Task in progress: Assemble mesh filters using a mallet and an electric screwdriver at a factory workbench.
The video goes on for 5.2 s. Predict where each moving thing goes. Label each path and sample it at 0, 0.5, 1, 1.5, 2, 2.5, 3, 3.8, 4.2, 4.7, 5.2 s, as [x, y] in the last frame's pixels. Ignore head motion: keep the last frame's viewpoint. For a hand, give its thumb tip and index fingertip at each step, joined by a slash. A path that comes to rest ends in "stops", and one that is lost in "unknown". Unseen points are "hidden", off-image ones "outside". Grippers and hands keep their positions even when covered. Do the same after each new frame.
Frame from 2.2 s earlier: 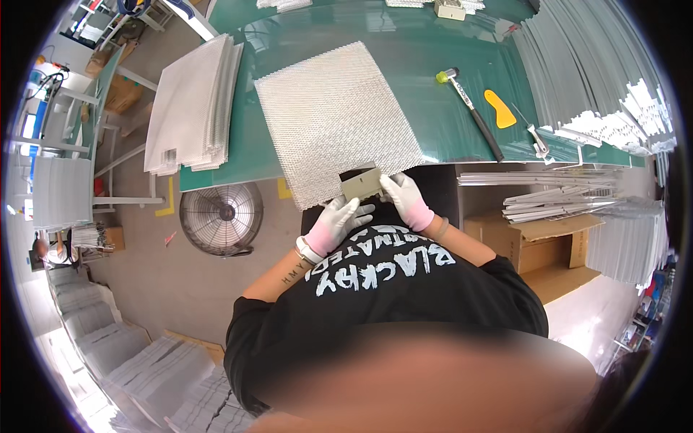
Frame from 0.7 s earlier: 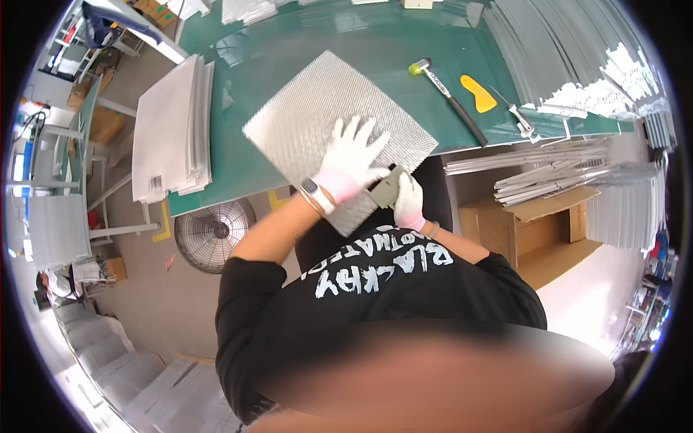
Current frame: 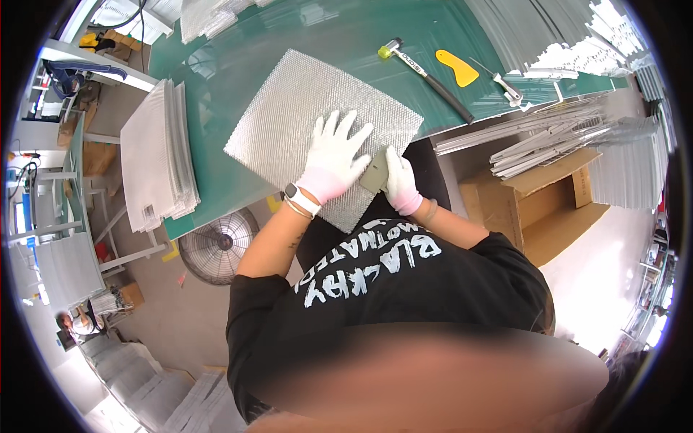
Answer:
silver mesh sheet: [322, 132] [336, 125] [333, 125] [313, 81] [313, 81] [313, 81] [313, 81] [304, 82] [275, 65] [273, 64] [278, 80]
gray plastic latch: [375, 173] [387, 175] [384, 166] [331, 125] [331, 125] [331, 125] [331, 125] [304, 139] [284, 106] [283, 104] [292, 120]
aluminum frame strip: hidden hidden hidden [500, 134] [371, 155] [339, 220] [372, 263] [362, 191] [353, 170] [353, 167] [335, 164]
left hand: [367, 157]/[369, 126] [383, 149]/[381, 118] [373, 146]/[374, 118] [386, 208]/[394, 196] [192, 196]/[229, 179] [188, 245]/[219, 238] [265, 205]/[288, 206] [370, 134]/[372, 126] [332, 79]/[339, 73] [335, 79]/[336, 73] [332, 132]/[356, 121]
right hand: [384, 151]/[373, 153] [391, 151]/[382, 153] [369, 168]/[360, 169] [446, 146]/[439, 139] [484, 138]/[468, 132] [465, 158]/[465, 154] [595, 103]/[577, 99] [391, 132]/[388, 101] [373, 128]/[364, 103] [369, 126]/[362, 101] [338, 88]/[336, 83]

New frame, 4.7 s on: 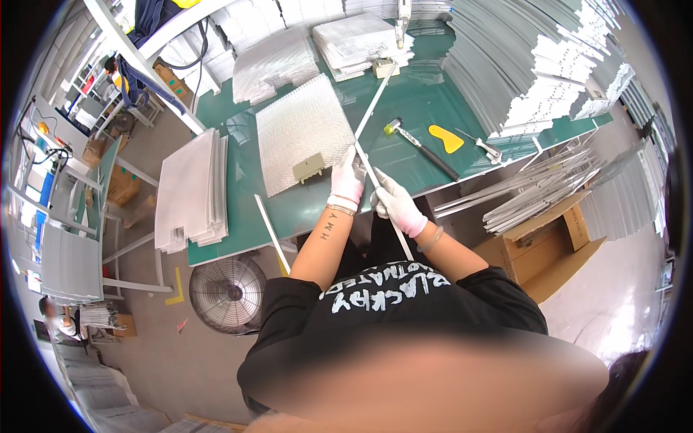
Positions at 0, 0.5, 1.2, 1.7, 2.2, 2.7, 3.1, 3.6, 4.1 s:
silver mesh sheet: [304, 134] [307, 147] [317, 121] [345, 111] [310, 111] [257, 52] [295, 35] [292, 59] [301, 82]
gray plastic latch: [310, 167] [316, 180] [338, 179] [365, 184] [331, 198] [283, 143] [311, 117] [317, 136] [319, 157]
aluminum frame strip: [363, 222] [348, 221] [356, 223] [367, 234] [343, 239] [301, 174] [317, 149] [318, 150] [314, 145]
left hand: [352, 150]/[353, 146] [348, 187]/[367, 181] [287, 189]/[270, 166] [301, 207]/[280, 171] [260, 220]/[247, 203] [204, 178]/[196, 161] [234, 131]/[225, 120] [253, 154]/[242, 137] [230, 136]/[228, 124]
right hand: [377, 187]/[372, 168] [354, 157]/[353, 154] [389, 161]/[385, 153] [420, 172]/[414, 154] [396, 180]/[393, 159] [361, 102]/[358, 100] [379, 79]/[387, 86] [380, 105]/[377, 87] [382, 82]/[383, 75]

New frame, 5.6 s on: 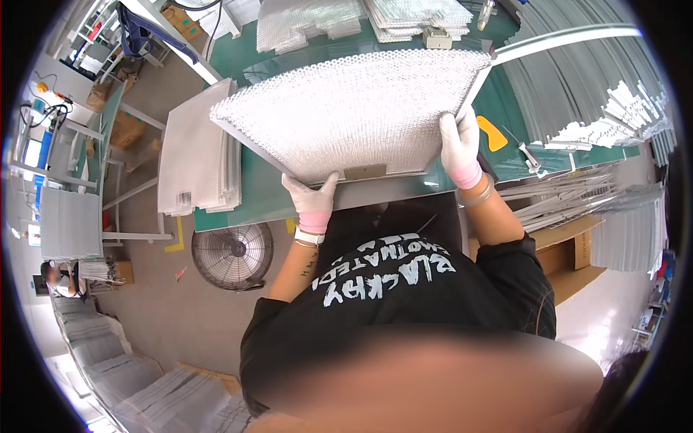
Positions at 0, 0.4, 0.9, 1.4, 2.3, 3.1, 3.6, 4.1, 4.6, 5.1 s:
silver mesh sheet: [355, 117] [353, 116] [357, 139] [390, 248] [390, 250] [356, 124] [346, 122] [343, 112] [336, 134] [329, 140]
gray plastic latch: [365, 172] [366, 173] [358, 171] [363, 171] [366, 173] [362, 156] [355, 151] [361, 160] [359, 167] [344, 176]
aluminum frame strip: [355, 124] [353, 124] [357, 143] [390, 248] [390, 250] [355, 128] [346, 126] [343, 112] [336, 131] [328, 138]
left hand: [336, 173]/[284, 167] [311, 173]/[284, 161] [244, 161]/[244, 151] [327, 219]/[342, 194] [369, 172]/[374, 166] [249, 167]/[241, 147] [250, 148]/[248, 140] [239, 133]/[234, 125] [255, 138]/[249, 127] [255, 119]/[192, 122]
right hand: [443, 116]/[443, 94] [450, 110]/[446, 85] [460, 90]/[452, 86] [489, 258]/[486, 246] [492, 254]/[482, 236] [461, 87]/[452, 81] [445, 73]/[436, 67] [432, 57]/[450, 1] [410, 74]/[357, 66] [357, 91]/[305, 82]

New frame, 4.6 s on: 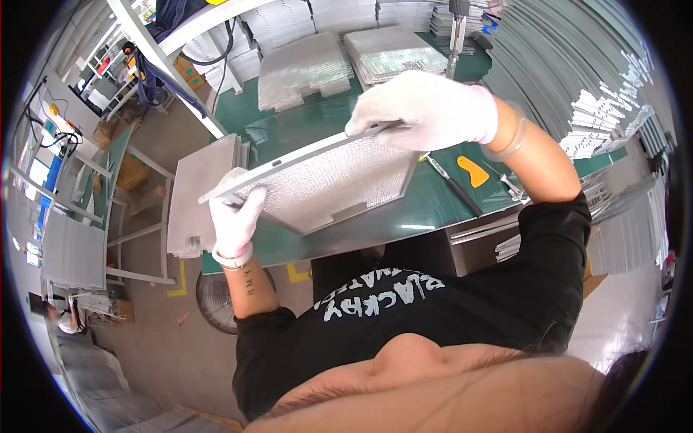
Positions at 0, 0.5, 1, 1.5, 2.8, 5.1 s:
silver mesh sheet: [330, 184] [324, 189] [315, 176] [313, 180] [315, 169] [332, 149]
gray plastic latch: [350, 211] [338, 219] [332, 216] [330, 219] [275, 171] [286, 142]
aluminum frame strip: [330, 182] [323, 187] [315, 176] [313, 180] [316, 167] [332, 149]
black-handled mallet: [450, 182] [450, 182] [450, 182] [450, 182] [561, 131] [447, 150]
orange electric screwdriver with gray feeder: [458, 19] [458, 19] [458, 19] [458, 19] [458, 19] [432, 51]
left hand: [262, 188]/[257, 179] [262, 172]/[209, 171] [247, 160]/[225, 148] [242, 163]/[227, 152] [413, 163]/[400, 135] [431, 149]/[426, 140]
right hand: [386, 130]/[343, 128] [345, 148]/[303, 142] [340, 131]/[293, 127] [342, 138]/[295, 132] [536, 169]/[540, 123] outside/[420, 8]

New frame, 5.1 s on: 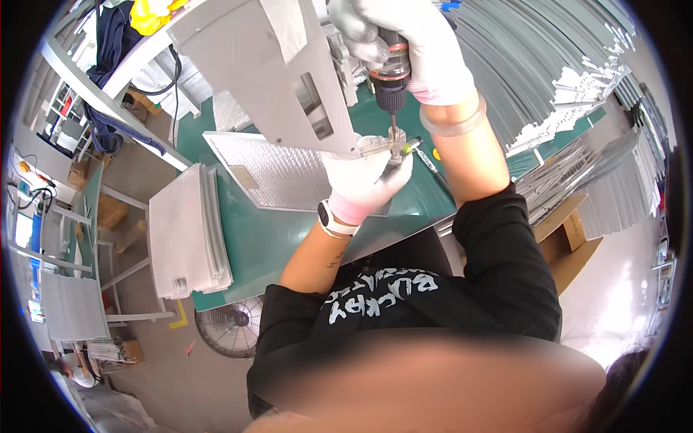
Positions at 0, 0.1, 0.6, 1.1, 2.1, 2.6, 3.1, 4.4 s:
silver mesh sheet: [295, 175] [290, 186] [292, 191] [293, 195] [286, 200] [290, 190] [295, 179] [364, 258]
gray plastic latch: [245, 178] [245, 177] [246, 178] [248, 179] hidden hidden [248, 182] [354, 237]
aluminum frame strip: [295, 175] [290, 186] [292, 192] [293, 198] [286, 203] [290, 191] [295, 179] [364, 258]
orange electric screwdriver with gray feeder: [388, 54] [384, 57] [391, 76] [392, 67] [369, 53] [385, 76] [407, 19] [391, 92]
left hand: [402, 155]/[395, 148] [402, 160]/[394, 153] [399, 162]/[390, 153] [398, 160]/[394, 153] [400, 161]/[390, 153] [400, 164]/[393, 153] [394, 159]/[388, 152] [350, 234]/[338, 239]
right hand: outside/[365, 4] outside/[358, 21] [387, 24]/[319, 27] [378, 17]/[327, 10] [344, 17]/[335, 30] [348, 21]/[329, 13] outside [401, 27]/[385, 30]

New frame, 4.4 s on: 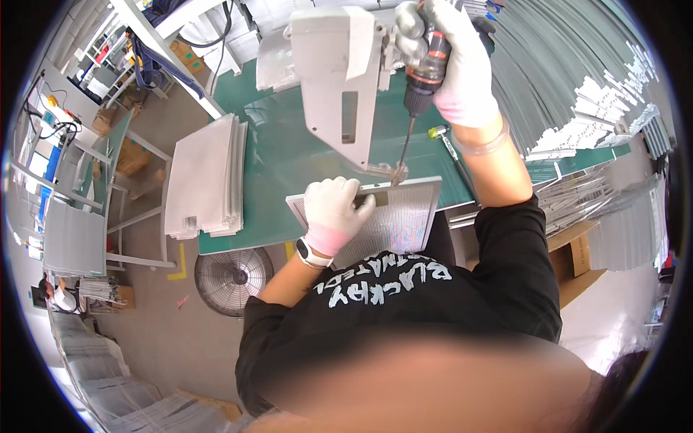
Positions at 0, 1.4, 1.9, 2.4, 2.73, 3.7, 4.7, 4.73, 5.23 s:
silver mesh sheet: [377, 222] [417, 239] [367, 213] [349, 165] [353, 171] [455, 200] hidden hidden hidden
gray plastic latch: [371, 199] hidden [363, 171] [330, 105] [338, 111] [484, 190] hidden hidden hidden
aluminum frame strip: [377, 222] [417, 233] [367, 213] [349, 165] [353, 171] [455, 200] hidden hidden hidden
orange electric screwdriver with gray feeder: [428, 54] [382, 99] [467, 35] outside stops
left hand: [368, 196]/[355, 198] [394, 236]/[394, 217] [355, 169]/[342, 167] [327, 104]/[313, 104] [334, 106]/[322, 103] [446, 210]/[458, 210] [314, 221]/[302, 199] [311, 225]/[299, 203] [336, 228]/[328, 205]
right hand: [441, 3]/[428, 5] [394, 139]/[351, 110] outside [532, 33]/[555, 7] [469, 163]/[468, 145] [502, 208]/[505, 150] unknown

